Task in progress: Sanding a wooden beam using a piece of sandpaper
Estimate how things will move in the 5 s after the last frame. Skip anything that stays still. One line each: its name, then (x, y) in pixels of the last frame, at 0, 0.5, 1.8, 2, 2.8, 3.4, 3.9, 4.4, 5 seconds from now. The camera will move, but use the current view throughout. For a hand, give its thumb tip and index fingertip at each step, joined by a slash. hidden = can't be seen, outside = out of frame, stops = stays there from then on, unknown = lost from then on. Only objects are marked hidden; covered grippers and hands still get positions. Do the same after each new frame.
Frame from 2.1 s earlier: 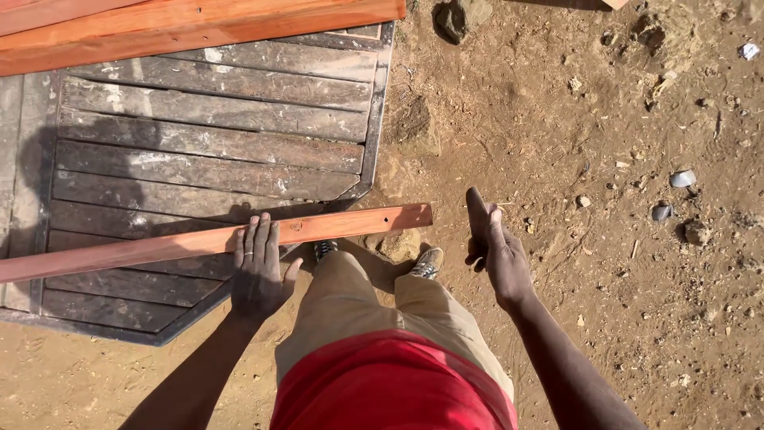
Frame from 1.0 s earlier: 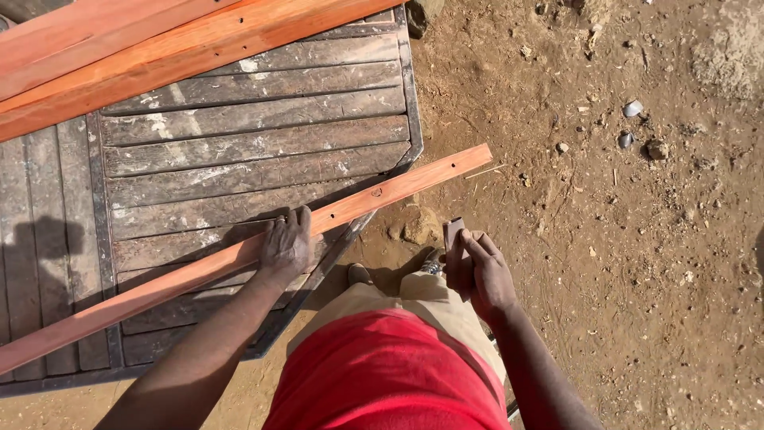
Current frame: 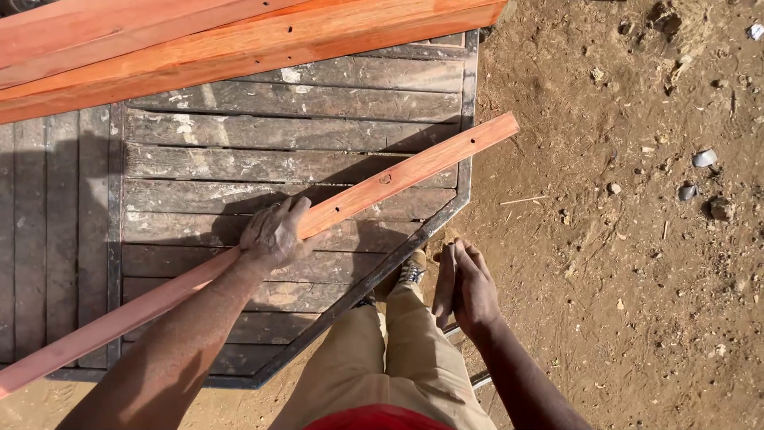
long narrow orange wooden beam: (233, 262) (225, 258) (315, 215) (319, 214) (327, 210) (327, 211) (331, 210) stops
folded piece of sandpaper: (445, 284) (375, 247) (407, 206) (379, 220) (396, 206) (425, 191) (407, 201) (435, 186) (514, 143)
right hand: (457, 242)/(452, 242) (404, 204)/(376, 213) (400, 190)/(421, 205) (371, 205)/(393, 218) (394, 193)/(397, 205) (424, 176)/(424, 189) (397, 188)/(399, 199) (426, 173)/(427, 187) (510, 128)/(507, 143)

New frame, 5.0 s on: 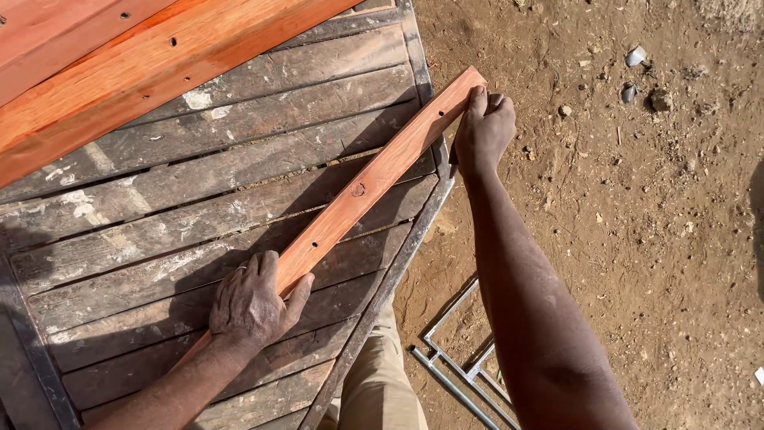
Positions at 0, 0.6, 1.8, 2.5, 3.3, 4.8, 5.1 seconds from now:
long narrow orange wooden beam: (314, 242) (312, 244) (300, 259) (301, 258) (307, 247) (213, 339) (133, 424)
folded piece of sandpaper: (489, 103) (456, 126) (343, 225) (460, 111) (363, 186) (331, 244) (432, 137)
left hand: (310, 279)/(274, 273) (309, 280)/(273, 264) (309, 280)/(272, 257) (307, 282)/(273, 269) (300, 285)/(273, 256) (299, 288)/(271, 266) (252, 355)/(208, 303)
right hand: (480, 87)/(481, 105) (466, 78)/(465, 102) (309, 230)/(354, 232) (441, 107)/(446, 131) (326, 183)/(376, 199) (293, 260)/(322, 275) (401, 142)/(435, 170)

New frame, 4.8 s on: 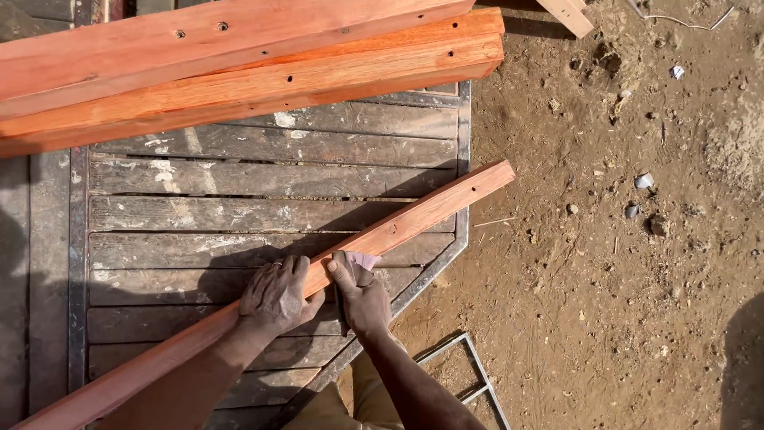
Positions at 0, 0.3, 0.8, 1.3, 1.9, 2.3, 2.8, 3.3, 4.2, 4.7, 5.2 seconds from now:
long narrow orange wooden beam: (239, 315) (166, 365) (200, 335) (172, 354) (145, 375) (154, 370) (151, 364) (161, 360) (136, 377) (129, 376) (135, 373)
folded piece of sandpaper: (359, 265) (466, 206) (336, 272) (242, 333) (255, 328) (250, 348) (179, 385) (144, 406) (163, 392) (118, 415) outside
left hand: (320, 294)/(303, 268) (274, 337)/(253, 284) (112, 409)/(82, 393) (96, 417)/(77, 402) (84, 421)/(69, 405) (98, 419)/(82, 396) (104, 411)/(82, 389) (90, 420)/(74, 393) outside/(28, 409) outside outside
right hand: (328, 269)/(342, 289) (442, 203)/(459, 231) (308, 270)/(333, 294) (211, 327)/(229, 333) (204, 311)/(258, 312) (230, 350)/(245, 367) (137, 387)/(169, 381) (102, 407)/(132, 406) (143, 381)/(153, 395) (84, 409)/(105, 412) outside

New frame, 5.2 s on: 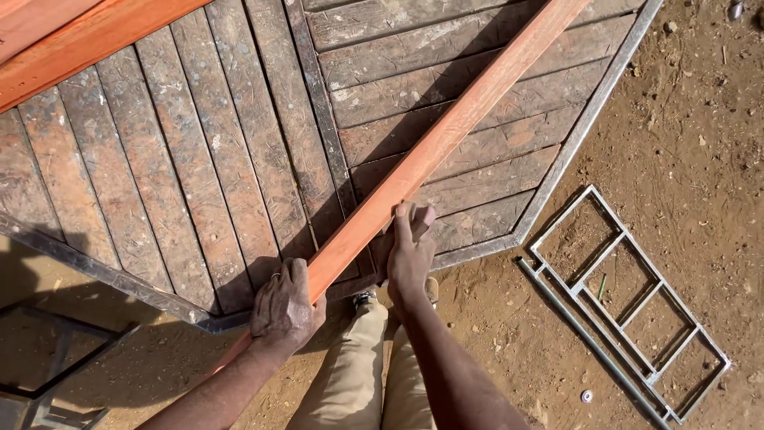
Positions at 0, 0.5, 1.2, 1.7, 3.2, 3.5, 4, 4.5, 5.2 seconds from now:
long narrow orange wooden beam: (412, 171) (410, 174) (446, 139) (452, 129) (437, 144) (423, 160) (409, 177) (395, 196) (376, 212)
folded piece of sandpaper: (418, 221) (465, 165) (500, 146) (447, 169) (438, 169) (336, 277) (354, 261) (372, 257) (283, 337)
left hand: (320, 294)/(302, 277) (315, 305)/(287, 266) (357, 255)/(326, 236) (360, 247)/(332, 233) (358, 254)/(330, 232) (259, 348)/(237, 327) (253, 359)/(239, 336) (258, 354)/(238, 330) (204, 385)/(204, 372)
right hand: (401, 209)/(391, 232) (465, 144)/(457, 163) (493, 124)/(487, 146) (432, 156)/(430, 189) (421, 161)/(429, 199) (314, 280)/(334, 310) (334, 253)/(341, 285) (359, 247)/(360, 276) (262, 336)/(278, 369)

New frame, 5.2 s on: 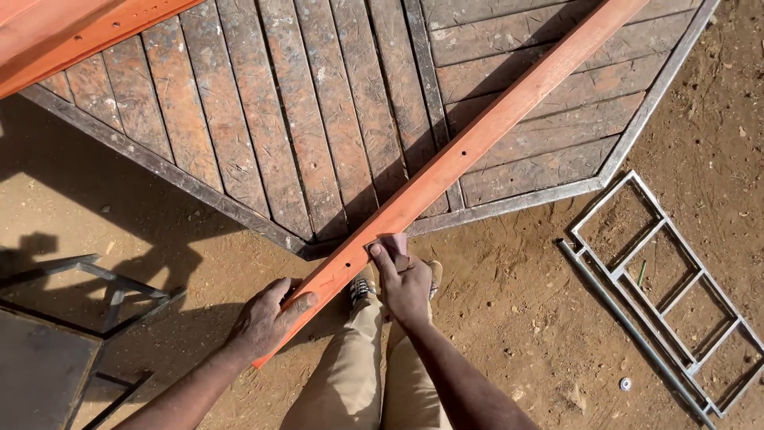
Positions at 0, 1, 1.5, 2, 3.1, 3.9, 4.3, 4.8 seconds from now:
long narrow orange wooden beam: (483, 134) (460, 157) (466, 153) (460, 162) (444, 172) (429, 187) (429, 188) (437, 183)
folded piece of sandpaper: (393, 250) (435, 215) (425, 223) (344, 308) (373, 250) (346, 280) (306, 309) (310, 345)
left hand: (314, 295)/(304, 291) (283, 285)/(279, 321) (275, 275)/(307, 285) (275, 278)/(305, 282) (305, 280)/(320, 273) (312, 274)/(328, 272) (321, 280)/(327, 281) (321, 284)/(321, 290)
right hand: (373, 248)/(387, 281) (412, 205)/(422, 243) (411, 212)/(405, 236) (327, 301)/(335, 336) (351, 244)/(367, 262) (325, 282)/(339, 306) (281, 316)/(291, 340) (283, 350)/(303, 359)

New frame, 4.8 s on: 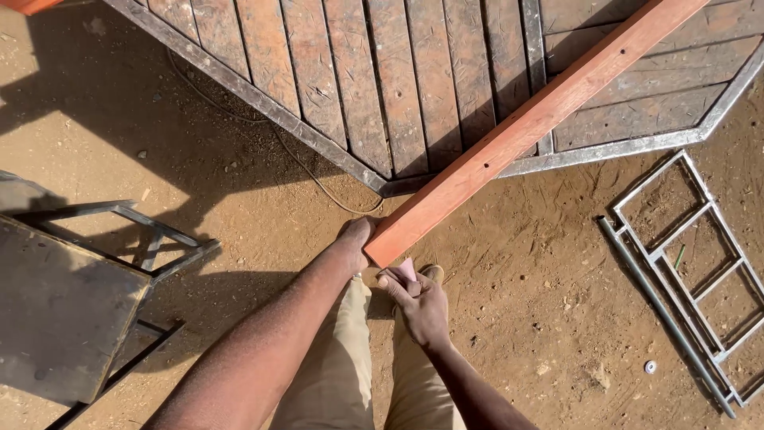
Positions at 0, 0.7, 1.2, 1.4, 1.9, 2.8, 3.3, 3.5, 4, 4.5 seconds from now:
long narrow orange wooden beam: (537, 117) (619, 76) (600, 88) (584, 103) (541, 122) (477, 163) (472, 169) (469, 170) (463, 173) (460, 174)
folded piece of sandpaper: (402, 275) (532, 291) (564, 203) (532, 215) (495, 221) (399, 261) (421, 253) (400, 247) (382, 244) (394, 238)
left hand: (396, 224)/(394, 231) (383, 186)/(371, 213) (415, 155)/(375, 162) (450, 180)/(430, 142) (444, 172)/(421, 133) (433, 175)/(411, 138) stops
right hand: (376, 277)/(392, 289) (518, 290)/(519, 308) (548, 194)/(542, 200) (535, 199)/(519, 201) (491, 204)/(478, 213) (401, 256)/(397, 255) (419, 247)/(431, 238) (415, 269)/(419, 235) (397, 242)/(396, 246) (414, 231)/(407, 249)

